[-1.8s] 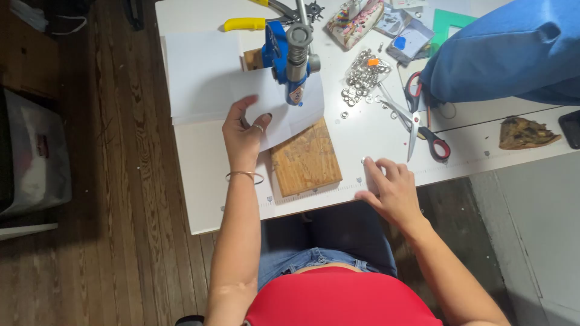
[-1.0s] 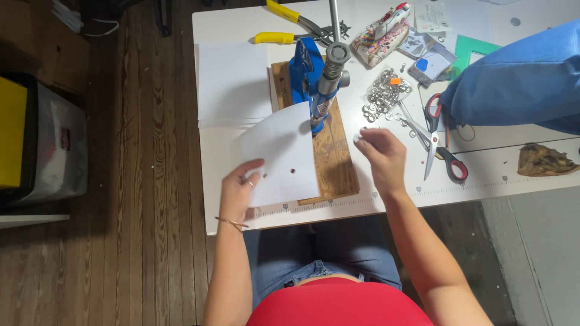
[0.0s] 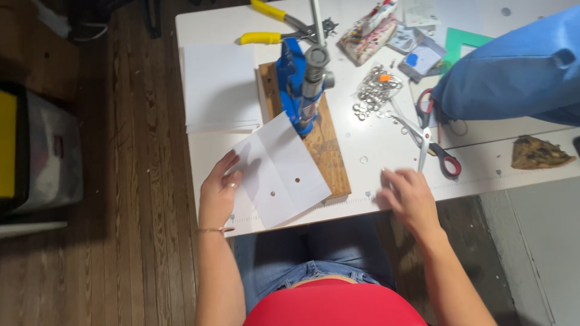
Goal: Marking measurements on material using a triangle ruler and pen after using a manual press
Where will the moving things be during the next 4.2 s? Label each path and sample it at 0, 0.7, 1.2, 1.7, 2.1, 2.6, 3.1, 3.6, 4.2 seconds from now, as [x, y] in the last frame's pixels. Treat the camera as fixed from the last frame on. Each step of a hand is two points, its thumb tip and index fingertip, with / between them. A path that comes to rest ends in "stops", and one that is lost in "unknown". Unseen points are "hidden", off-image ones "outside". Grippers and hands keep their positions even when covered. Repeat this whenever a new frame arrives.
white sheet with two punched holes: [278, 170] [271, 172] [241, 206] [235, 191] stops
small silver eyelet: [383, 171] [387, 186] [314, 117] hidden hidden hidden hidden hidden hidden
left hand: [238, 172]/[232, 152] [248, 149]/[258, 137] [170, 175]/[228, 154] [203, 173]/[178, 160] [272, 167]/[272, 154] [269, 159]/[263, 146] [271, 156]/[263, 157] [326, 150]/[328, 147] [339, 129]/[355, 123]
right hand: [383, 190]/[384, 173] [393, 181]/[391, 180] [314, 117]/[314, 119] [317, 125]/[320, 115] [305, 155]/[300, 151] [271, 178]/[275, 143] [355, 151]/[346, 138] [335, 145]/[332, 141] [370, 136]/[366, 126]

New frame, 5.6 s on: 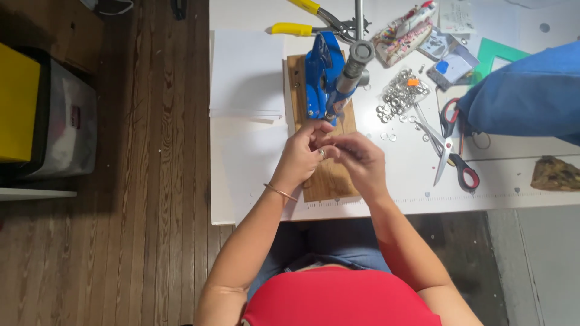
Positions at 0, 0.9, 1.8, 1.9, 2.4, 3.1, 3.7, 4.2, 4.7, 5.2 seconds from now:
white sheet with two punched holes: [252, 172] [252, 172] [269, 128] [285, 120] [307, 96] [313, 106] [314, 108] [253, 120] [259, 119] [264, 135]
left hand: [338, 149]/[329, 129] [286, 148]/[271, 126] [250, 141]/[243, 131] [263, 132]/[257, 122] [281, 109]/[276, 99] [301, 119]/[275, 103] [296, 125]/[250, 95] [247, 130]/[247, 114] [266, 139]/[260, 125] [293, 146]/[285, 127]
right hand: [329, 149]/[332, 135] [395, 166]/[400, 156] [376, 145]/[361, 139] [379, 160]/[363, 151] [381, 215]/[374, 213] [349, 106]/[352, 98] [344, 112]/[352, 104] [361, 125]/[368, 111] [330, 165]/[325, 152] [297, 169]/[299, 148]

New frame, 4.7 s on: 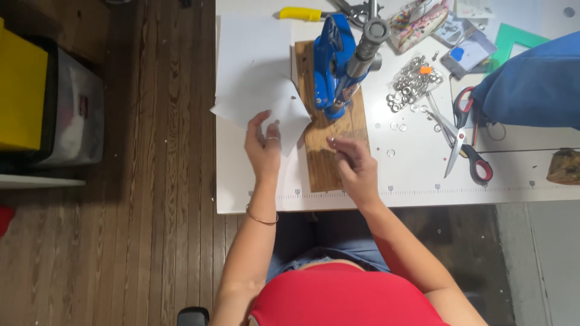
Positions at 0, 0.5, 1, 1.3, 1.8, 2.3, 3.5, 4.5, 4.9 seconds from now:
white sheet with two punched holes: [265, 104] [268, 119] [321, 149] [329, 151] [295, 136] [263, 138] [278, 114] [251, 115] [272, 132]
small silver eyelet: hidden hidden hidden hidden hidden hidden hidden [290, 206] [319, 201]
left hand: [272, 127]/[266, 113] [299, 134]/[291, 115] [282, 156]/[260, 144] [286, 169]/[298, 159] [284, 156]/[265, 139] [251, 163]/[248, 157] [276, 149]/[267, 141] [246, 146]/[233, 131] [263, 158]/[250, 142]
right hand: [337, 155]/[332, 141] [303, 158]/[306, 136] [342, 145]/[349, 133] [348, 148]/[356, 132] [414, 141]/[414, 140] [396, 98]/[395, 96] [329, 137]/[326, 142] [297, 218]/[290, 213] [324, 208]/[317, 207]

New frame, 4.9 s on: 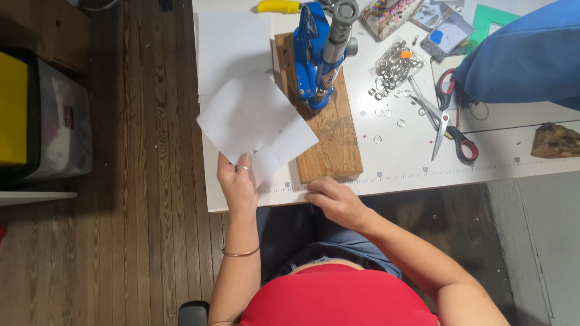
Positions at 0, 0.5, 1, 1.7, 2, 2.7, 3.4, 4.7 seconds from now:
white sheet with two punched holes: [256, 125] [266, 132] [264, 130] [286, 116] [286, 99] [265, 109] [263, 110] [272, 75]
small silver eyelet: [308, 191] [316, 130] [333, 126] [342, 113] [341, 98] [337, 66] hidden hidden
left hand: [249, 152]/[235, 137] [253, 156]/[244, 143] [252, 155]/[242, 140] [285, 136]/[279, 130] [284, 117]/[279, 111] [261, 132]/[261, 133] [256, 138]/[254, 137] [261, 96]/[259, 88]
right hand: [313, 197]/[306, 197] [325, 135]/[317, 129] [332, 123]/[335, 123] [342, 111]/[343, 110] [341, 94]/[343, 91] [336, 69]/[341, 58] [348, 99]/[348, 94] [374, 195]/[383, 177]

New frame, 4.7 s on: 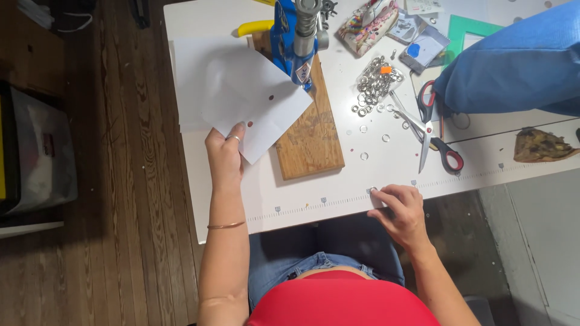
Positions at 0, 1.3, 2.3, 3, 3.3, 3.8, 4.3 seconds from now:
white sheet with two punched holes: [254, 101] [270, 89] [266, 69] [264, 72] [261, 71] [265, 75] [269, 76]
thin silver washer: [373, 191] [314, 75] hidden [309, 85] stops
left hand: [244, 124]/[241, 115] [261, 103]/[263, 94] [298, 98]/[294, 84] [300, 91]/[295, 86] [298, 92]/[295, 85] [300, 91]/[295, 82] [296, 86]/[293, 84]
right hand: [366, 211]/[374, 193] [305, 76]/[317, 48] [315, 80]/[318, 75] [305, 85]/[307, 81] [305, 81]/[305, 77] [301, 85]/[301, 86] [305, 85]/[305, 82]

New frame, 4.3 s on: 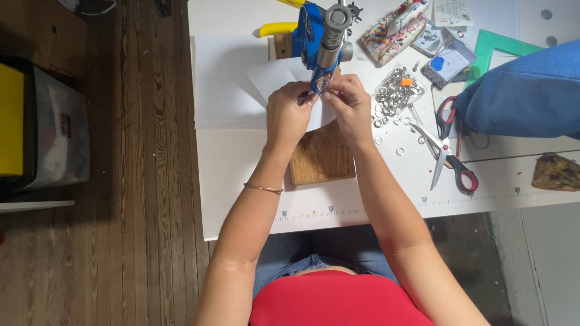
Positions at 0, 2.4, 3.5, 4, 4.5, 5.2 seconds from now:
white sheet with two punched holes: [288, 80] [307, 118] [286, 91] [288, 93] [291, 95] [300, 103]
metal lever of blue hand press: hidden [374, 41] [376, 114] [359, 47] outside outside
left hand: [315, 92]/[312, 89] [327, 109]/[327, 87] [327, 104]/[317, 98] [323, 104]/[318, 95] [327, 98]/[316, 77] [264, 125]/[247, 114]
right hand: [324, 92]/[324, 89] outside/[439, 18] [417, 185]/[450, 210] [420, 120]/[461, 125] outside [346, 93]/[351, 74]

